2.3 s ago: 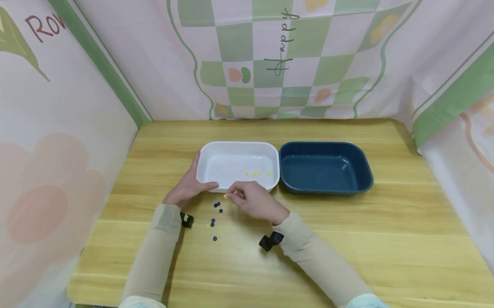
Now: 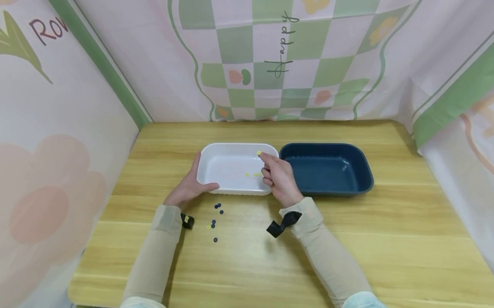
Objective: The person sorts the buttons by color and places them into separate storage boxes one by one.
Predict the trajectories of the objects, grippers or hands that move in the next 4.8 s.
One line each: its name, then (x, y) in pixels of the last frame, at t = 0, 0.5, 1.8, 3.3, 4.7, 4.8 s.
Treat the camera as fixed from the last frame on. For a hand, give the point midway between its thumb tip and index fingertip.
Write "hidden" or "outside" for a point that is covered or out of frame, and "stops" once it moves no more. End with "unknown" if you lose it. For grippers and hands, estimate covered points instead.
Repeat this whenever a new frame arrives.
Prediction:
right hand: (272, 158) (273, 157) (220, 226) (223, 227) (258, 167) (260, 166)

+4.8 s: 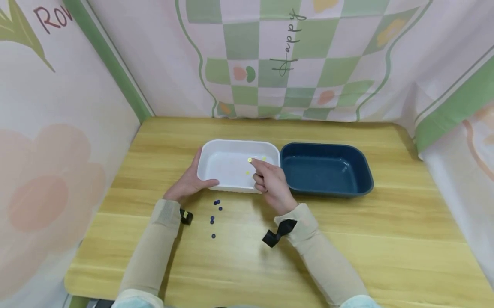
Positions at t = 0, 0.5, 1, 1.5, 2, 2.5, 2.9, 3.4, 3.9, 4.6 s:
small yellow button: (250, 160) (256, 156) (258, 155) (265, 154) (268, 155) (261, 163) stops
right hand: (262, 165) (268, 162) (271, 160) (281, 162) (283, 161) (254, 174) (229, 209) (232, 211) stops

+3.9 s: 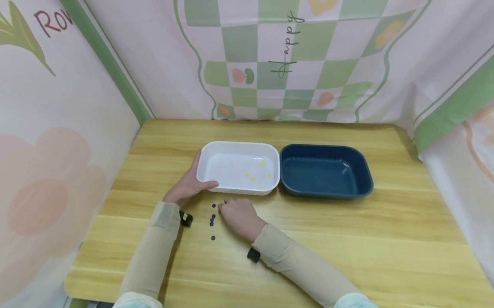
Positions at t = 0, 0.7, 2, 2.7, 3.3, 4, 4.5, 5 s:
dark blue button: hidden hidden hidden (274, 161) (302, 154) (309, 154) (311, 155) (317, 156)
right hand: (234, 211) (233, 210) (235, 215) (285, 166) (312, 153) (319, 154) (323, 154) (328, 154)

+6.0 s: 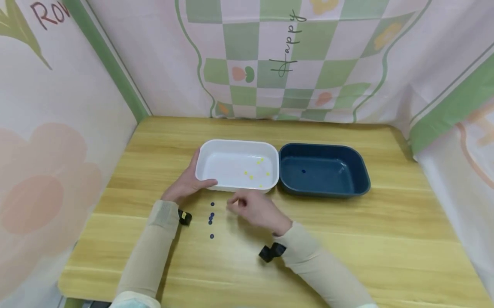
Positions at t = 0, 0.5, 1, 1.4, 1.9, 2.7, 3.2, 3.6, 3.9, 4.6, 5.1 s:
dark blue button: (212, 214) (212, 214) (212, 215) hidden hidden hidden hidden hidden hidden hidden (221, 222)
right hand: (240, 202) (228, 219) (226, 220) (227, 216) (227, 219) (225, 217) (225, 217) (225, 217) (226, 216) (229, 219) (231, 223)

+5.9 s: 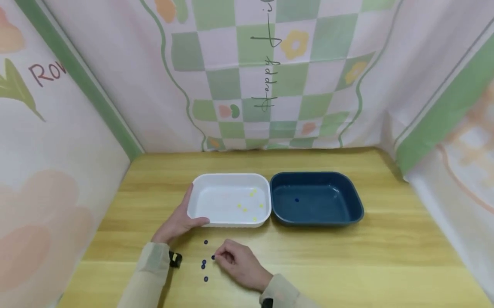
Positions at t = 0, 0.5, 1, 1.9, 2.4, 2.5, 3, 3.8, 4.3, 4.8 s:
dark blue button: (214, 258) (216, 256) (215, 255) (217, 254) (217, 252) (218, 250) (232, 234) (268, 205) (272, 203) (298, 190)
right hand: (225, 258) (226, 257) (227, 257) (228, 255) (229, 253) (230, 251) (244, 236) (279, 208) (284, 203) (308, 191)

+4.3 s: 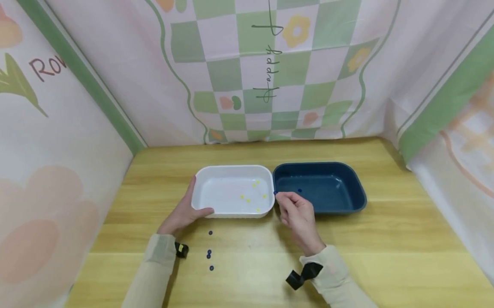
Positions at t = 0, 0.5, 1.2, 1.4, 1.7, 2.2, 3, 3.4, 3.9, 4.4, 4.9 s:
dark blue button: (276, 194) (301, 181) (307, 187) (309, 186) (309, 188) (312, 192) (307, 195) stops
right hand: (287, 195) (311, 182) (319, 188) (320, 187) (322, 188) (324, 189) (266, 211) (229, 248) (225, 254) (229, 255) (233, 252)

